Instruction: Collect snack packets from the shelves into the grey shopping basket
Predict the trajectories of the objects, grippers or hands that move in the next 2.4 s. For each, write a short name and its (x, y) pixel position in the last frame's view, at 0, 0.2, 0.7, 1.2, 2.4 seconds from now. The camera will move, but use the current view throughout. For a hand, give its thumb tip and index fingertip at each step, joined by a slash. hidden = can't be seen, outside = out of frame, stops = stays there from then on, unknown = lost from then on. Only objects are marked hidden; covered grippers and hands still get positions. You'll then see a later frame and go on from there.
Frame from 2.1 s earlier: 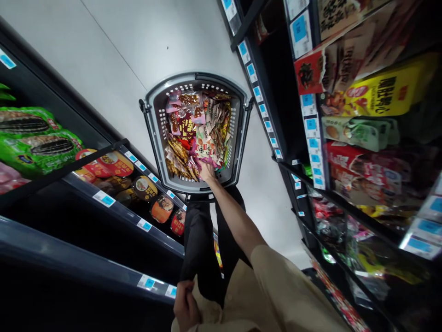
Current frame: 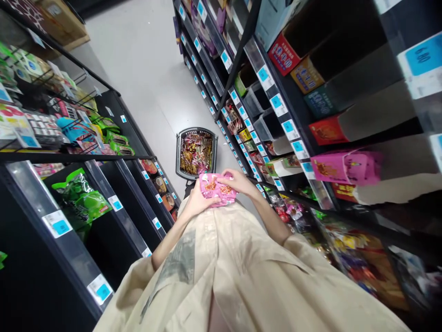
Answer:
pink snack packets: (218, 189) (214, 194) (203, 193) (205, 199) (221, 260)
left hand: (219, 197)/(208, 179) (215, 200)/(204, 181) (194, 195)/(185, 181) (193, 201)/(190, 183) unknown
right hand: (215, 180)/(220, 179) (218, 183)/(221, 183) (233, 193)/(233, 180) (215, 200)/(216, 192) (228, 285)/(230, 251)

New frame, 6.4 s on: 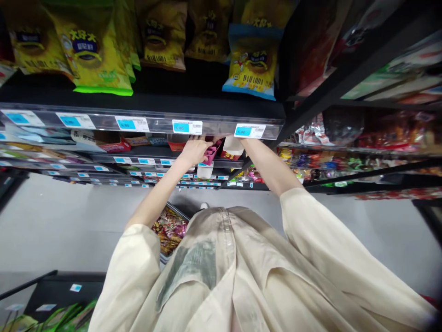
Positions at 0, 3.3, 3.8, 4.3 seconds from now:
left hand: (206, 157)/(209, 147) (217, 164)/(223, 149) (212, 261)/(214, 259) (204, 264)/(201, 263)

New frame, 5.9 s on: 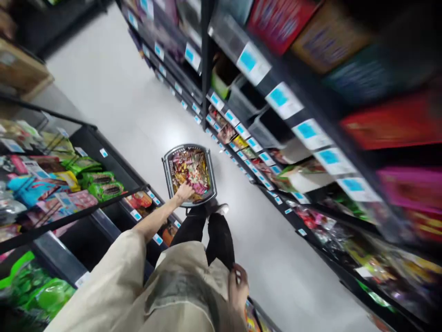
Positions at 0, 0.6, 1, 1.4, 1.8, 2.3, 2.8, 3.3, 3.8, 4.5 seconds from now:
yellow snack packets with white and purple tops: hidden (253, 294) (277, 317) (264, 302) (245, 274) (275, 290) (246, 269) (244, 298) (298, 316) (308, 314)
left hand: (191, 191)/(193, 195) (266, 269)/(267, 269) (279, 312)/(269, 274) (267, 307)/(259, 260) (257, 291)/(244, 251) (241, 253)/(234, 236) (252, 260)/(242, 244) (258, 272)/(251, 248) (311, 313)/(292, 266) (302, 326)/(301, 303)
right hand: (237, 262)/(233, 256) (244, 298)/(248, 265) outside/(278, 293) (284, 322)/(276, 284) (321, 316)/(305, 293) (278, 302)/(276, 279) unknown

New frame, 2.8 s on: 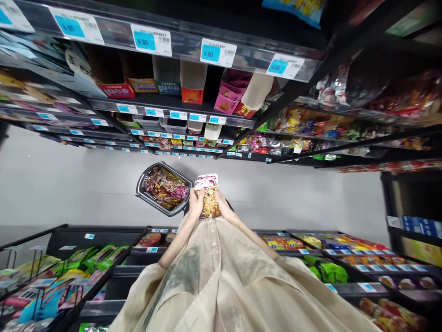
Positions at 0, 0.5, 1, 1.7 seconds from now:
yellow snack packets with white and purple tops: (208, 196) (209, 204) (236, 190) (251, 189)
left hand: (204, 188)/(200, 188) (203, 188)/(202, 184) (231, 182)/(221, 175) (251, 196)/(246, 188)

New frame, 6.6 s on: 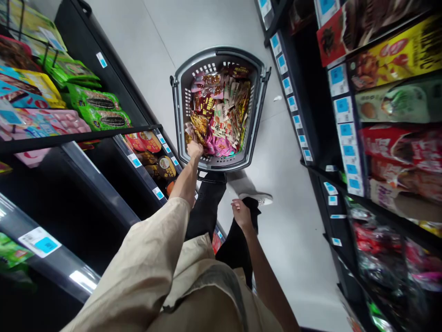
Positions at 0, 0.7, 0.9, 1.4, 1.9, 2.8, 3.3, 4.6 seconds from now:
yellow snack packets with white and purple tops: (195, 134) (248, 327) hidden hidden hidden hidden hidden hidden
left hand: (202, 142)/(196, 145) (222, 322)/outside unknown
right hand: (234, 205)/(232, 202) outside/(295, 284) unknown

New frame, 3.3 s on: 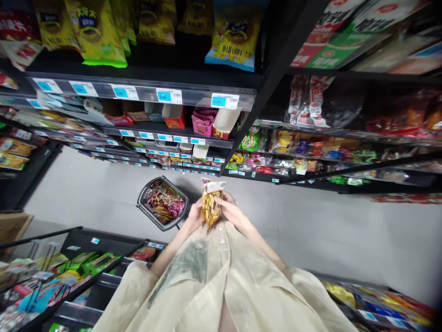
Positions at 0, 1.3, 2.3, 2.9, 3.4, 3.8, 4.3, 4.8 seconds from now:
yellow snack packets with white and purple tops: (212, 203) (205, 207) (205, 210) (211, 204) (201, 202) (206, 203) (212, 207) (220, 210)
right hand: (215, 197)/(214, 192) (206, 213)/(205, 201) (206, 212)/(207, 205) (209, 191)/(210, 180) (217, 199)/(221, 195) (193, 193)/(205, 194) (204, 200)/(203, 183) (225, 218)/(224, 209)

